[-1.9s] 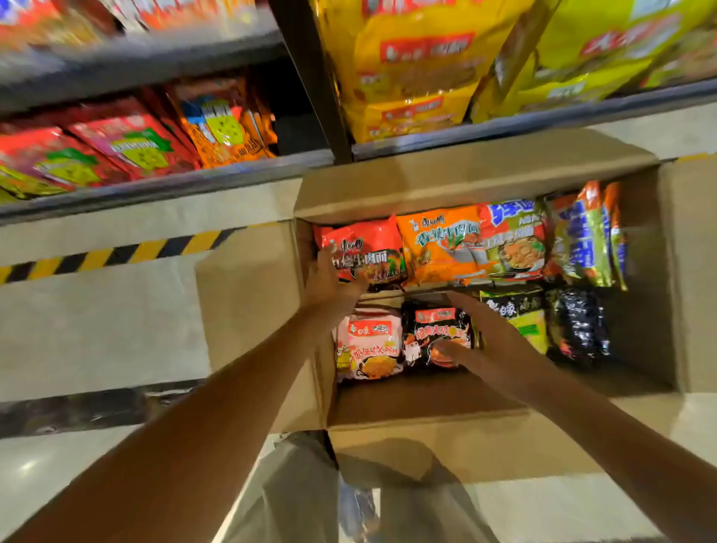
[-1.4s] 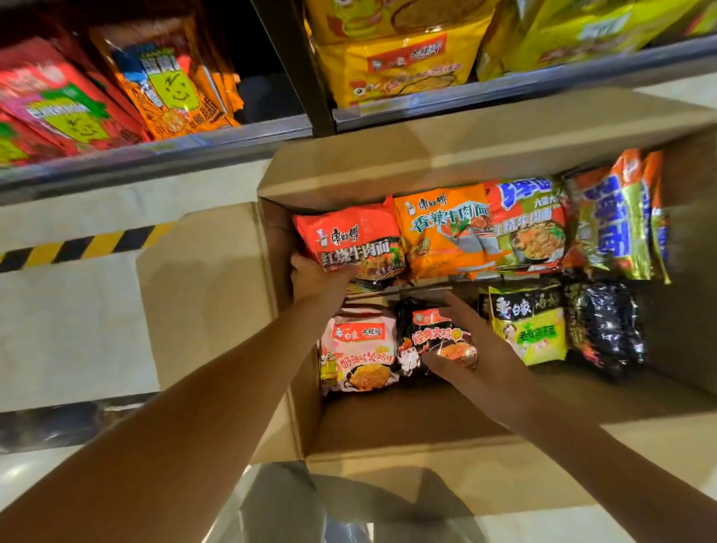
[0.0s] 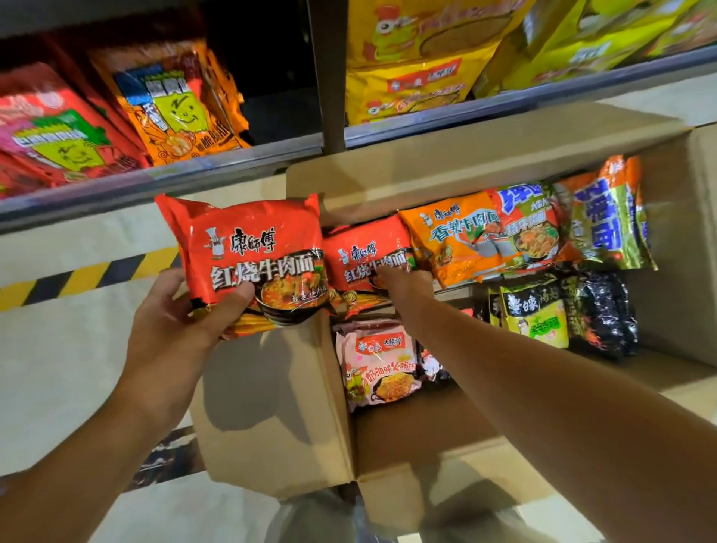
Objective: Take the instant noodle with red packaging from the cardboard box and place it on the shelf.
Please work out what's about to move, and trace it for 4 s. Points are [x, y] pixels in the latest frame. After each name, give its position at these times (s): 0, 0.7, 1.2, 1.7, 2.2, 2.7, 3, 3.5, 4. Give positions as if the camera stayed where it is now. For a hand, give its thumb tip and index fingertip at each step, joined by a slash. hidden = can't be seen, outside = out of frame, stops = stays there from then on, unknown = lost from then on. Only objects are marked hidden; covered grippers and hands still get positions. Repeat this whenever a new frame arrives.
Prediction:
red instant noodle packet: [251, 264] [239, 274] hidden hidden hidden hidden hidden hidden hidden
red instant noodle packet: [367, 262] [363, 261] [550, 158] hidden hidden hidden hidden hidden hidden
left hand: [247, 289]/[229, 263] [231, 301]/[211, 266] unknown
right hand: [377, 265]/[409, 277] [370, 259]/[383, 273] [609, 179]/[596, 154] unknown

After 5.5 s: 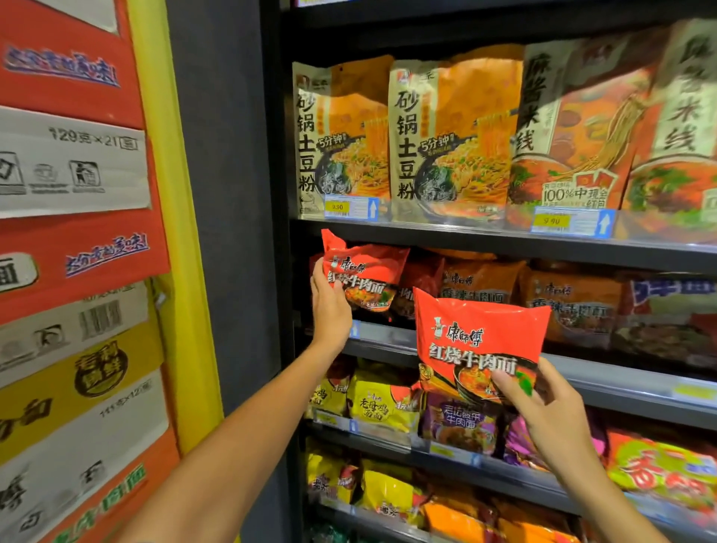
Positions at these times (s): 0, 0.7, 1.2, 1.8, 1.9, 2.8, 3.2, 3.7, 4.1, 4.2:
red instant noodle packet: [364, 274] [357, 286] [332, 285] [332, 285] [332, 285] hidden hidden hidden hidden hidden
red instant noodle packet: [479, 349] [476, 305] [410, 290] [380, 293] [378, 295] [437, 320] hidden hidden hidden hidden
left hand: [335, 283]/[319, 259] [347, 291]/[323, 280] [376, 364]/[377, 328] [362, 430]/[375, 399] [360, 431]/[373, 398] outside outside unknown
right hand: [498, 382]/[503, 354] [488, 328]/[491, 309] [419, 300]/[439, 309] [392, 306]/[427, 320] [404, 311]/[439, 323] outside unknown

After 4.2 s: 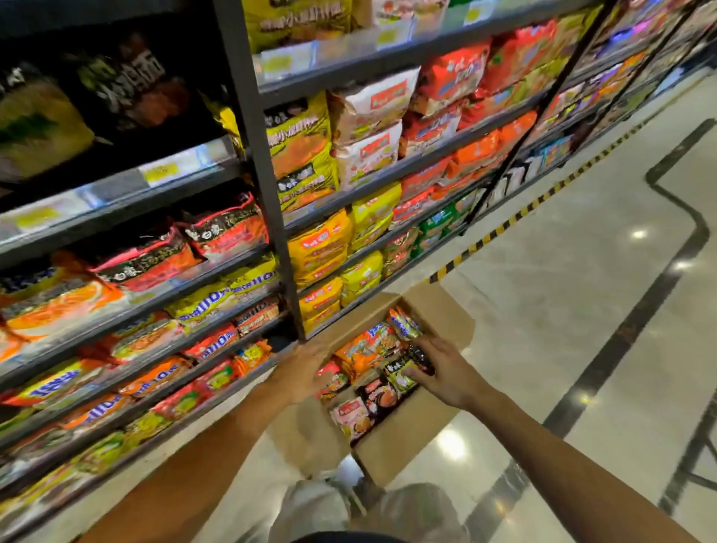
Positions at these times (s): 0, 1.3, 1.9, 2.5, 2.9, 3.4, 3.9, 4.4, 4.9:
red instant noodle packet: [332, 378] [332, 378] [330, 378] [331, 374] [320, 371] [293, 378] [295, 378] [299, 371] [304, 342]
red instant noodle packet: hidden hidden hidden hidden [333, 358] [323, 370] [324, 373] [340, 359] [373, 313]
left hand: [333, 365]/[328, 340] [333, 382]/[321, 383] [333, 385]/[322, 389] [331, 382]/[324, 382] [317, 383]/[311, 372] [288, 387]/[283, 379] [291, 388]/[285, 380] [297, 379]/[289, 374] [300, 357]/[289, 349]
right hand: [400, 367]/[412, 341] [367, 388]/[363, 378] [371, 391]/[366, 380] [365, 395]/[361, 383] [350, 391]/[350, 381] [330, 383]/[337, 372] [327, 387]/[336, 379] [349, 371]/[348, 361] [380, 329]/[380, 314]

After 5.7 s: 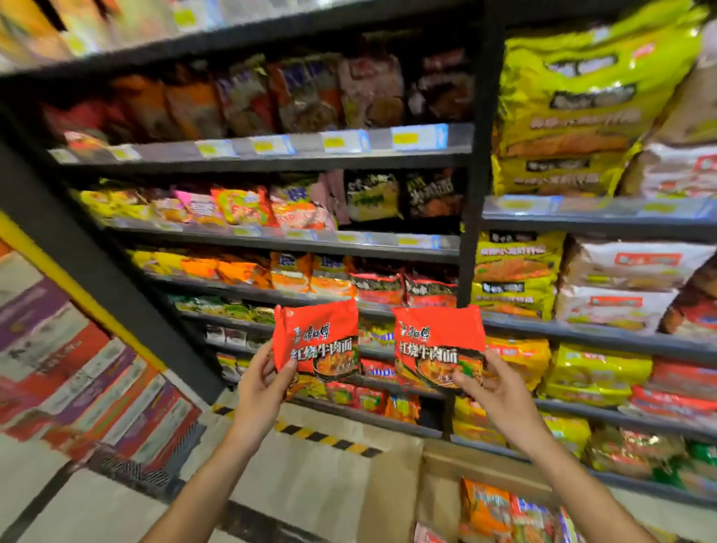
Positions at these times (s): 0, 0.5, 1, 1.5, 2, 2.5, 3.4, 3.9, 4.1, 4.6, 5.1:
red instant noodle packet: [317, 340] [17, 375] outside outside outside [4, 145] [62, 124] [48, 124] [37, 123] [30, 126] [30, 126]
red instant noodle packet: [439, 348] [199, 322] [55, 321] [68, 230] [76, 176] [63, 140] [73, 121] [68, 115] [68, 111] [77, 127] [83, 130]
left hand: [294, 362]/[289, 338] outside outside outside outside outside [32, 127]/[37, 124] [49, 134]/[37, 119] [62, 144]/[51, 124] [61, 145]/[51, 128] [67, 137]/[45, 119]
right hand: [456, 378]/[460, 349] [205, 358]/[229, 317] [74, 349]/[74, 318] [61, 244]/[94, 214] [83, 192]/[85, 174] [69, 157]/[72, 140] [81, 136]/[84, 121] [72, 121]/[78, 113] [76, 120]/[79, 111] [89, 138]/[103, 136] [106, 122]/[112, 133]

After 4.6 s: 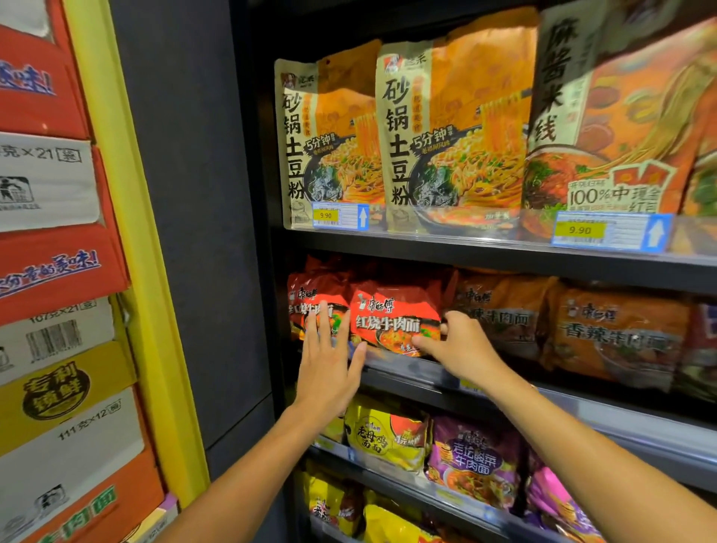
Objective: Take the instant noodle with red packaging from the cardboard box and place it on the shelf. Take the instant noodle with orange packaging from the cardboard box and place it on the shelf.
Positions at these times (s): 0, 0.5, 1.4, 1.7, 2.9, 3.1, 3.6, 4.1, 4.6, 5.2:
left hand: [362, 342]/[342, 307] [374, 330]/[344, 294] [376, 327]/[334, 299] [373, 347]/[349, 308] unknown
right hand: [412, 340]/[435, 340] [447, 319]/[441, 334] [440, 312]/[451, 334] [452, 328]/[482, 326] unknown

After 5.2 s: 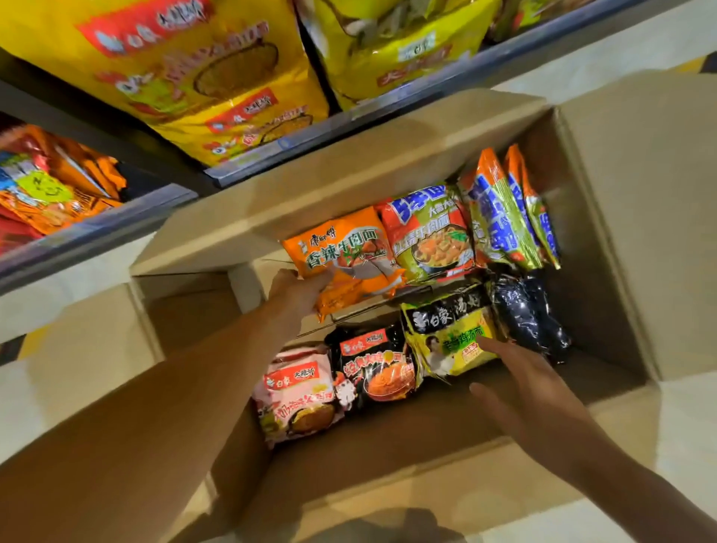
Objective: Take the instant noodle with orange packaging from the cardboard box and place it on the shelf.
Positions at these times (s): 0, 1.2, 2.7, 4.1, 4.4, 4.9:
orange instant noodle packet: [344, 260] [232, 326] hidden hidden hidden hidden
left hand: [335, 265]/[320, 272] [222, 340]/[217, 321] unknown
right hand: [474, 387]/[475, 339] [344, 276]/[367, 274] unknown

